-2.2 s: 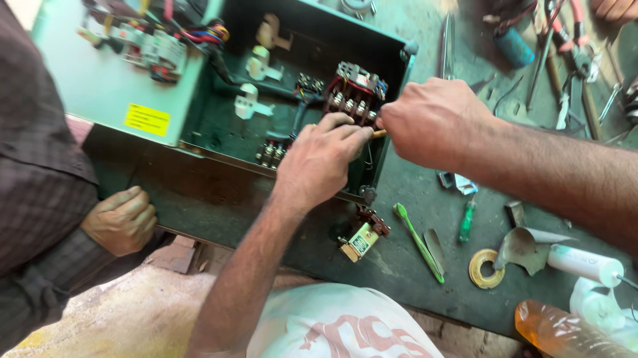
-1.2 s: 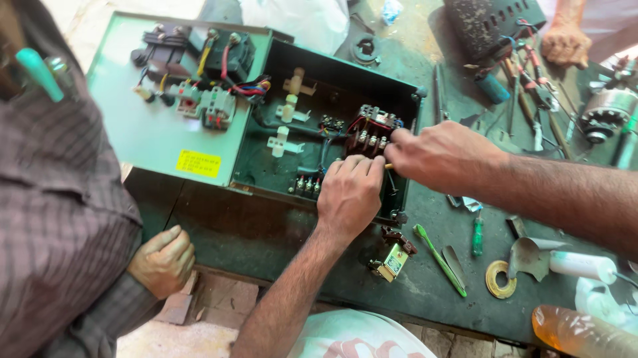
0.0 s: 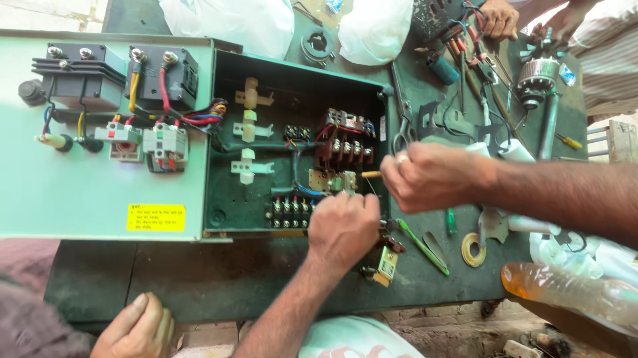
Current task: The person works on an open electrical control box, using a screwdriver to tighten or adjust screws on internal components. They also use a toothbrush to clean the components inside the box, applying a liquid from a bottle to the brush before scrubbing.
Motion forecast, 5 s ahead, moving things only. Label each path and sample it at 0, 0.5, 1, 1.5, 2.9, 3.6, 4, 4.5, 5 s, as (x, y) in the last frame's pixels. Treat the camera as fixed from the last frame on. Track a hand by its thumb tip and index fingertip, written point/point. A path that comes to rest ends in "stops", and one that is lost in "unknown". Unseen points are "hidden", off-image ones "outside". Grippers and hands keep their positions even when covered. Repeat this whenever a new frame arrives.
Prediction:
green-handled screwdriver with yellow sleeve: (377, 174) (383, 176) (391, 175) (390, 175) (391, 171) (457, 162) (408, 133) (372, 145) (359, 130)
left hand: (365, 212)/(365, 214) (371, 221)/(370, 222) (385, 227)/(383, 216) (387, 228)/(383, 218) (384, 221)/(381, 208) (347, 132)/(312, 147) (346, 137)/(316, 158) (338, 119)/(319, 124) (348, 92)/(329, 89)
right hand: (411, 176)/(416, 168) (411, 178)/(414, 171) (399, 188)/(431, 191) (419, 176)/(420, 156) (399, 183)/(419, 173) (457, 190)/(466, 179) (402, 155)/(409, 150) (379, 160)/(395, 143) (372, 159)/(384, 140)

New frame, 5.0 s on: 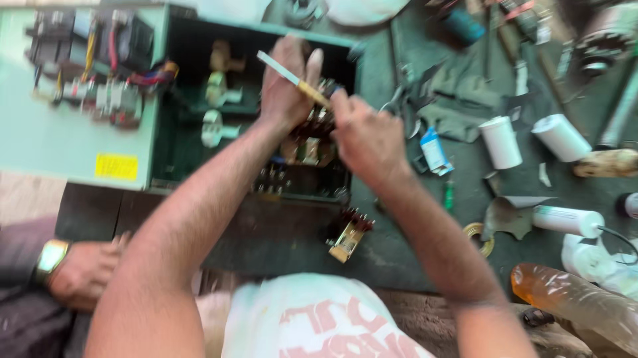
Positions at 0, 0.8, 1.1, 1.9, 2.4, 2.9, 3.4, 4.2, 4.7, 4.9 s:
green-handled screwdriver with yellow sleeve: (317, 96) (313, 103) (312, 99) (416, 140) (425, 146) (415, 144) (429, 153) (410, 152) (411, 144) (419, 166)
left hand: (318, 55)/(303, 53) (314, 46)/(302, 66) (316, 50)/(306, 65) (330, 97)/(319, 86) (340, 122)/(322, 103) (339, 121)/(324, 98) (302, 111)/(288, 101) (306, 124)/(289, 115) (304, 125)/(291, 117) (306, 120)/(292, 106)
right hand: (334, 129)/(343, 108) (333, 132)/(340, 98) (332, 131)/(340, 101) (404, 167)/(415, 160) (411, 172)/(421, 163) (405, 171)/(415, 162) (407, 176)/(412, 171) (393, 171)/(401, 165) (394, 166)/(402, 159) (405, 192)/(412, 178)

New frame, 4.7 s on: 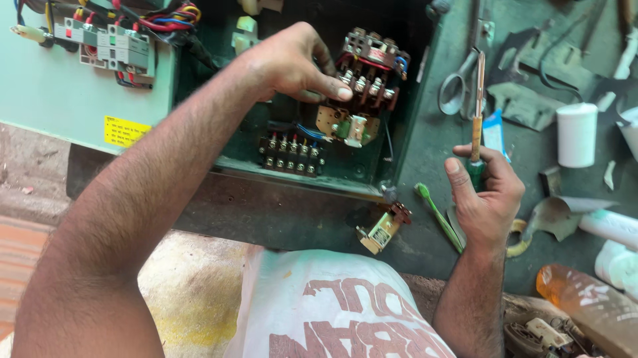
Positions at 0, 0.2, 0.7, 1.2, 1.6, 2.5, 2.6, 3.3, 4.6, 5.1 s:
green-handled screwdriver with yellow sleeve: (477, 137) (485, 169) (454, 238) (349, 224) (310, 172) (303, 145) (304, 146) (308, 144) (385, 238) (413, 250)
left hand: (347, 98)/(330, 82) (350, 91)/(333, 68) (344, 72)/(337, 56) (347, 92)/(344, 60) (352, 98)/(362, 61) (362, 103)/(364, 87) (364, 103)/(366, 88) (367, 98)/(373, 95) (350, 86)/(367, 59) unknown
right hand: (450, 161)/(460, 152) (461, 198)/(470, 179) (451, 277)/(459, 245) (354, 269)/(360, 242) (304, 210)/(317, 186) (291, 177)/(310, 153) (290, 179)/(311, 158) (298, 174)/(314, 156) (364, 297)/(394, 256) (391, 305)/(418, 268)

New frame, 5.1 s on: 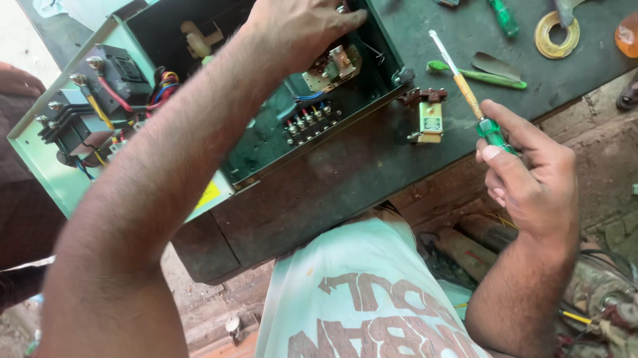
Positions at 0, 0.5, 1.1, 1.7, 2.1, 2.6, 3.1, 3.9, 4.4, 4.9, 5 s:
green-handled screwdriver with yellow sleeve: (469, 95) (520, 46) (496, 43) (438, 46) (406, 28) (372, 46) (356, 52) (373, 46) outside outside outside
right hand: (490, 151)/(487, 107) (546, 99)/(540, 59) (526, 93)/(526, 45) (465, 48)/(491, 19) outside (426, 5)/(425, 34) (426, 60)/(425, 62) outside/(435, 20) outside outside outside

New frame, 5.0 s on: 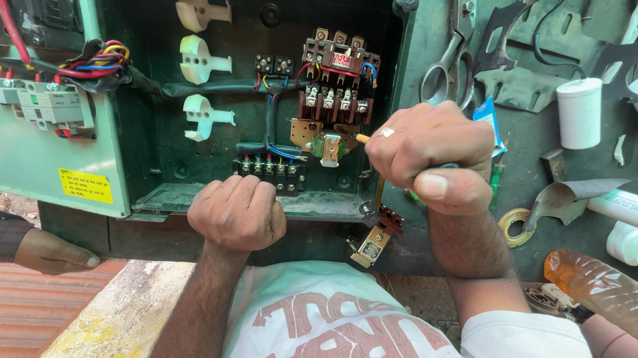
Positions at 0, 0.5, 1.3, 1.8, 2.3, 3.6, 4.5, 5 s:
green-handled screwdriver with yellow sleeve: (366, 139) (340, 137) (334, 149) (331, 156) (277, 159) (284, 124) (487, 269) (411, 157)
green toothbrush: (417, 199) (417, 199) (417, 199) (417, 199) (417, 199) (417, 199) (417, 199) (430, 192)
left hand: (260, 193)/(257, 207) (265, 191)/(260, 209) (264, 190)/(258, 210) (265, 191)/(258, 211) (266, 190)/(258, 210) (267, 191)/(256, 213) (228, 251)/(236, 253) (238, 272)/(245, 273)
right hand: (430, 184)/(420, 184) (384, 215)/(389, 203) (384, 214)/(403, 193) (417, 177)/(415, 190) (346, 203)/(372, 199) (355, 123)/(365, 148) (468, 296)/(474, 314) (436, 207)/(446, 183)

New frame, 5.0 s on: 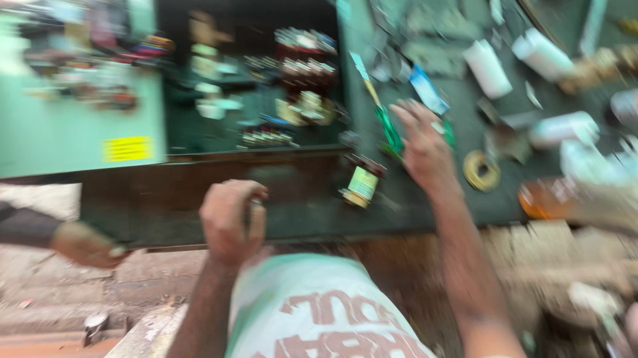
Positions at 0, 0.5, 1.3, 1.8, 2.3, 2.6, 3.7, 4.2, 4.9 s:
green toothbrush: (403, 154) (454, 145) (341, 81) (322, 73) (353, 69) (415, 49) (378, 74) (331, 99) (324, 84)
left hand: (253, 199)/(259, 191) (246, 199)/(245, 187) (234, 120)/(225, 111) (248, 128)/(247, 120) (247, 126)/(246, 121) (246, 126)/(245, 120) (248, 128)/(247, 126) (241, 151)/(237, 138) (160, 112)/(148, 98)
right hand: (404, 144)/(403, 114) (436, 158)/(444, 154) (320, 67)/(316, 64) (297, 66)/(305, 63) (324, 68)/(332, 58) (362, 44)/(372, 28) (357, 72)/(373, 66) (295, 88)/(307, 86) (276, 90)/(278, 82)

